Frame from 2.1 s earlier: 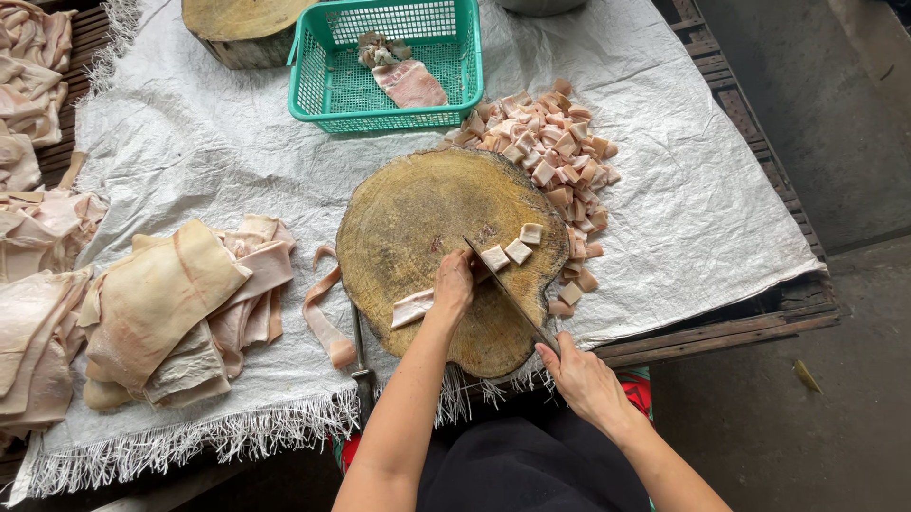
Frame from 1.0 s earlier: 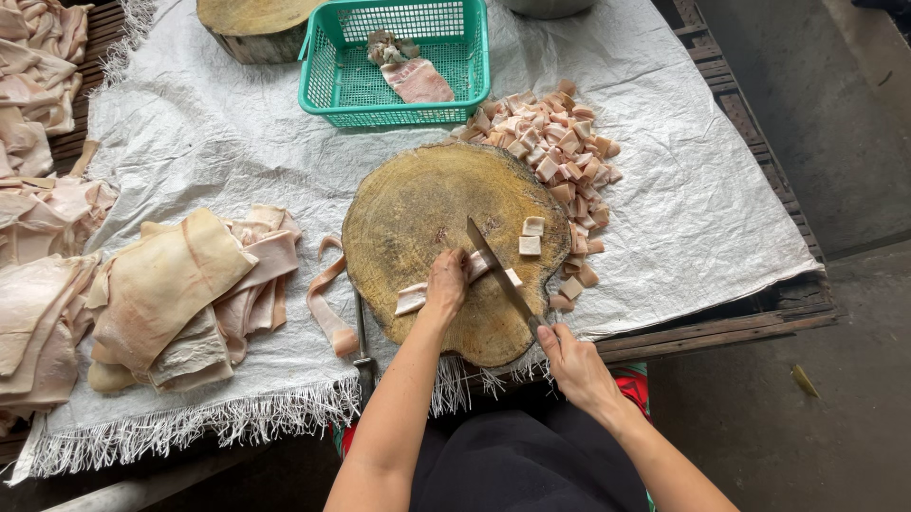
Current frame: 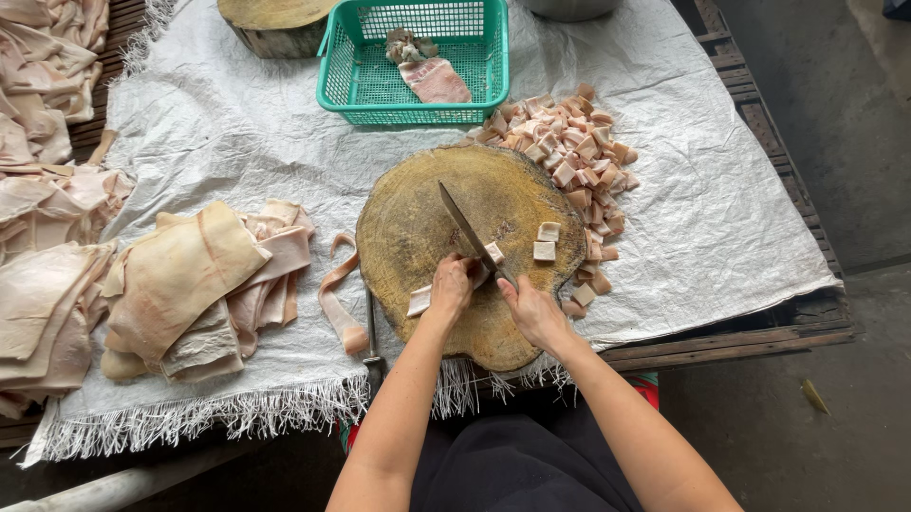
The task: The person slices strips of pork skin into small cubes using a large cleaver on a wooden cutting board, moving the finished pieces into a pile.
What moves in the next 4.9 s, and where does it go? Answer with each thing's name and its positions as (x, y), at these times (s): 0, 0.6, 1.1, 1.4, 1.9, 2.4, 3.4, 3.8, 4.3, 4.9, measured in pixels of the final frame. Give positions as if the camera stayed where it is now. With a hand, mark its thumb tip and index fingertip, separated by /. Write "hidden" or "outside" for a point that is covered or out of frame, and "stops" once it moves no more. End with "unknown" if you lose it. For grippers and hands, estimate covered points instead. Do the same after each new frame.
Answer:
large steel cleaver: (475, 242) (531, 260) (515, 301) (494, 270) (485, 247) (520, 295) (498, 246) (505, 289) (496, 297) (480, 249)
short pork skin strip: (444, 287) (472, 293) (462, 282) (460, 271) (472, 281) (479, 290) (467, 281) (468, 294) (459, 281) (449, 290)
left hand: (469, 266)/(477, 256) (480, 271)/(477, 263) (459, 258)/(471, 266) (474, 260)/(475, 254) (468, 275)/(472, 258) (471, 268)/(473, 255) (466, 264)/(470, 254) (468, 275)/(467, 270) (452, 259)/(465, 269) (464, 277)/(466, 271)
right hand: (504, 280)/(518, 299) (563, 309)/(562, 322) (544, 349)/(560, 354) (523, 313)/(539, 319) (511, 289)/(526, 302) (553, 343)/(563, 353) (531, 282)/(530, 295) (539, 336)/(547, 349) (525, 347)/(543, 353) (511, 281)/(511, 301)

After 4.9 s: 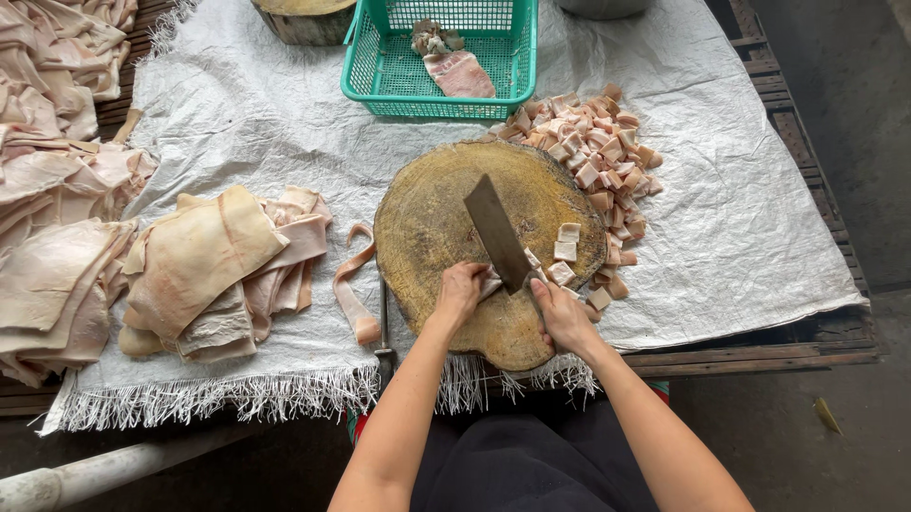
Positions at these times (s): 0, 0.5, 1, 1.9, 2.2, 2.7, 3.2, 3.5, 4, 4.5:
large steel cleaver: (504, 245) (508, 307) (492, 284) (608, 250) (592, 257) (510, 284) (553, 258) (546, 258) (542, 282) (571, 260)
short pork skin strip: (483, 286) (479, 296) (476, 281) (506, 281) (506, 281) (506, 281) (506, 281) (506, 281) hidden hidden
long curled pork skin strip: (342, 284) (342, 284) (342, 284) (342, 284) (342, 284) (344, 274) (347, 285) (349, 281) (342, 257) (436, 210)
bunch of pork skin cubes: (557, 259) (557, 259) (557, 259) (550, 267) (572, 253) (571, 242) stops
left hand: (484, 272)/(486, 266) (469, 277)/(471, 271) (469, 283)/(473, 268) (541, 311)/(499, 250) (555, 268)/(527, 226) (357, 277)/(339, 269) (371, 323)/(342, 320) (367, 311)/(340, 309) (341, 250)/(347, 254) (415, 205)/(424, 232)
right hand: (535, 279)/(532, 299) (540, 355)/(553, 360) (521, 331)/(540, 338) (624, 304)/(619, 327) (606, 312)/(600, 330) (546, 332)/(550, 351) (576, 308)/(579, 329) (571, 319)/(573, 317) (573, 329)/(575, 344) (596, 310)/(592, 329)

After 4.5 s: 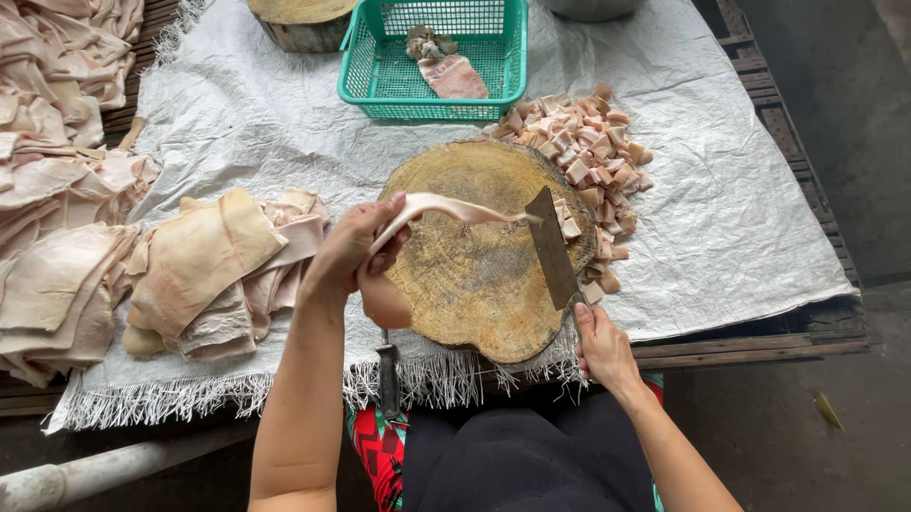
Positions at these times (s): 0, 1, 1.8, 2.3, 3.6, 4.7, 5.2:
large steel cleaver: (555, 256) (552, 256) (512, 271) (513, 245) (490, 248) (517, 294) (502, 246)
long curled pork skin strip: (416, 206) (448, 278) (448, 284) (434, 284) (444, 288) (442, 292) (435, 292)
left hand: (398, 203)/(407, 230) (493, 259)/(495, 256) (487, 262)/(493, 255) (464, 280)/(463, 264) (483, 266)/(487, 255) (473, 256)/(485, 252) (479, 272)/(485, 259)
right hand: (579, 304)/(578, 323) (577, 303)/(574, 323) (535, 319)/(550, 327) (543, 287)/(549, 312) (513, 290)/(532, 303) (541, 345)/(559, 349) (536, 285)/(542, 305)

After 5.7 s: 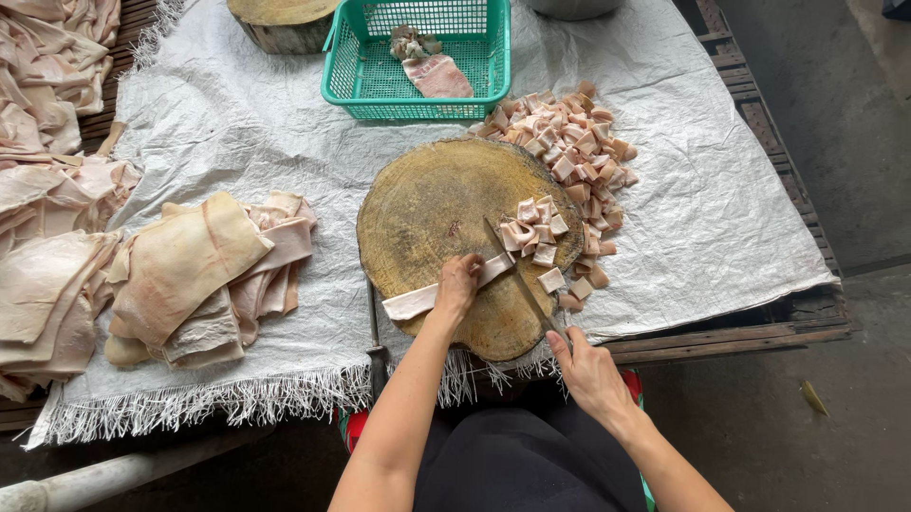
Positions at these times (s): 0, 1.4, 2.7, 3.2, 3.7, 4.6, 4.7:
large steel cleaver: (521, 280) (524, 273) (516, 273) (510, 295) (476, 245) (502, 298) (498, 292)
right hand: (553, 333)/(564, 344) (557, 321)/(565, 343) (548, 317)/(559, 328) (540, 348)/(559, 352) (502, 287)/(520, 297) (535, 351)/(550, 354) (526, 344)/(544, 350)

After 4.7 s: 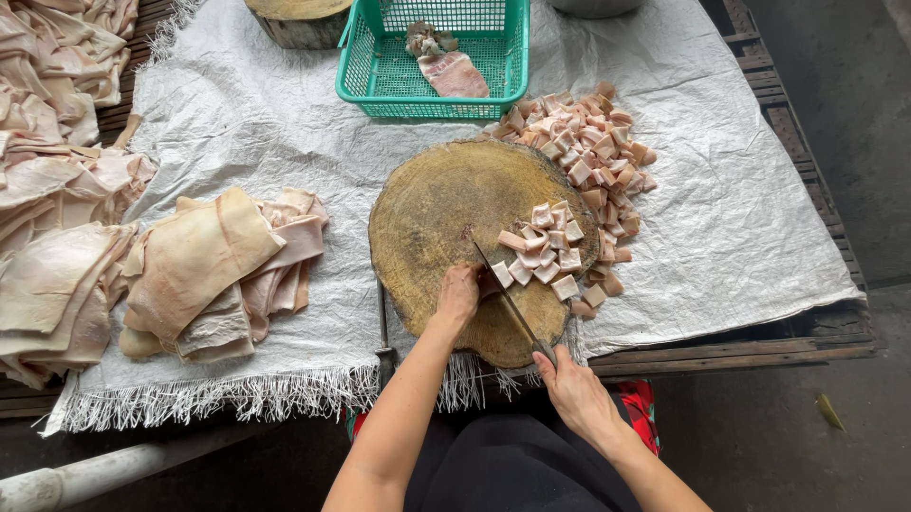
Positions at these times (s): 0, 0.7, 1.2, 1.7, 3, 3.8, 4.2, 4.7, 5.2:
large steel cleaver: (510, 300) (493, 255) (510, 306) (495, 286) (501, 321) (462, 253) (575, 241) (600, 230) (616, 165)
bunch of pork skin cubes: (544, 247) (544, 247) (544, 247) (544, 247) (544, 247) (544, 247) (533, 251) (568, 213) (599, 118)
left hand: (471, 272)/(481, 263) (470, 284)/(475, 268) (465, 281)/(472, 269) (468, 281)/(478, 272) (450, 271)/(464, 273) (466, 291)/(470, 286) (515, 287)/(479, 253) (563, 257)/(531, 203) (576, 148)/(573, 98)
right hand: (538, 354)/(556, 360) (525, 296)/(532, 315) (552, 361)/(563, 372) (526, 335)/(541, 343) (539, 374)/(556, 376) (497, 289)/(508, 311) (599, 300)/(596, 322) (611, 284)/(601, 308) (624, 207)/(606, 235)

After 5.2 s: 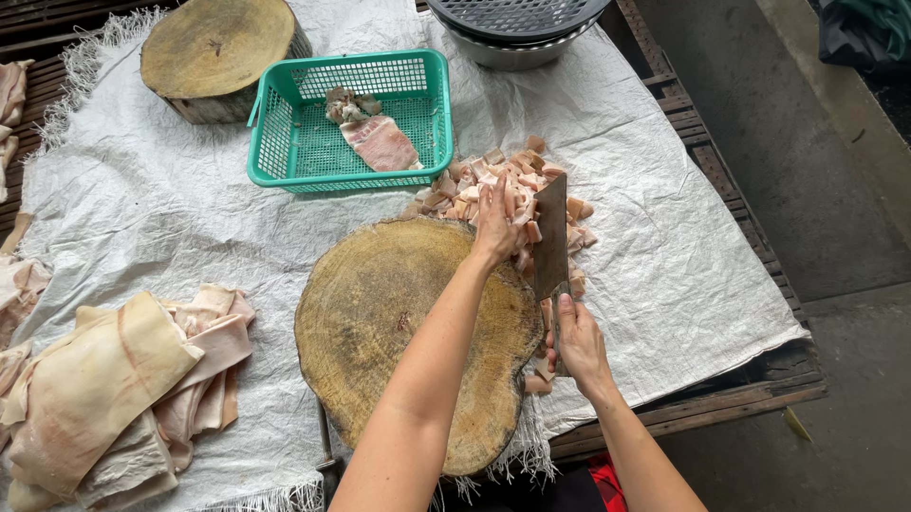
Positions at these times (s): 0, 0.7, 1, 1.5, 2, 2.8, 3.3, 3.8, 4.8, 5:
large steel cleaver: (551, 247) (497, 306) (452, 322) (359, 317) (362, 309) (360, 309) (372, 309) (363, 311) (326, 314) (322, 313)
large yellowish pork skin sheet: (97, 384) (97, 384) (97, 384) (102, 372) (81, 368) (79, 391) (86, 368) (26, 397) stops
rectangular pink pork skin sheet: hidden hidden hidden hidden hidden hidden hidden (154, 415) (235, 404) (235, 404)
pale rough pork skin sheet: hidden hidden hidden hidden hidden hidden hidden (64, 393) (117, 396) (114, 404)
left hand: (512, 221)/(501, 170) (322, 350)/(323, 336) (252, 406)/(252, 395) (178, 392)/(124, 368) (49, 385)/(66, 350) (200, 374)/(181, 357) (110, 383)/(67, 371) (135, 412)/(143, 406) (124, 386)/(126, 380) (112, 392)/(111, 387)
right hand: (564, 295)/(551, 320) (516, 361)/(544, 350) (483, 372)/(482, 384) (390, 365)/(409, 372) (389, 353)/(411, 365) (386, 354)/(410, 365) (396, 359)/(421, 367) (388, 361)/(413, 362) (353, 359)/(381, 364) (348, 359)/(376, 359)

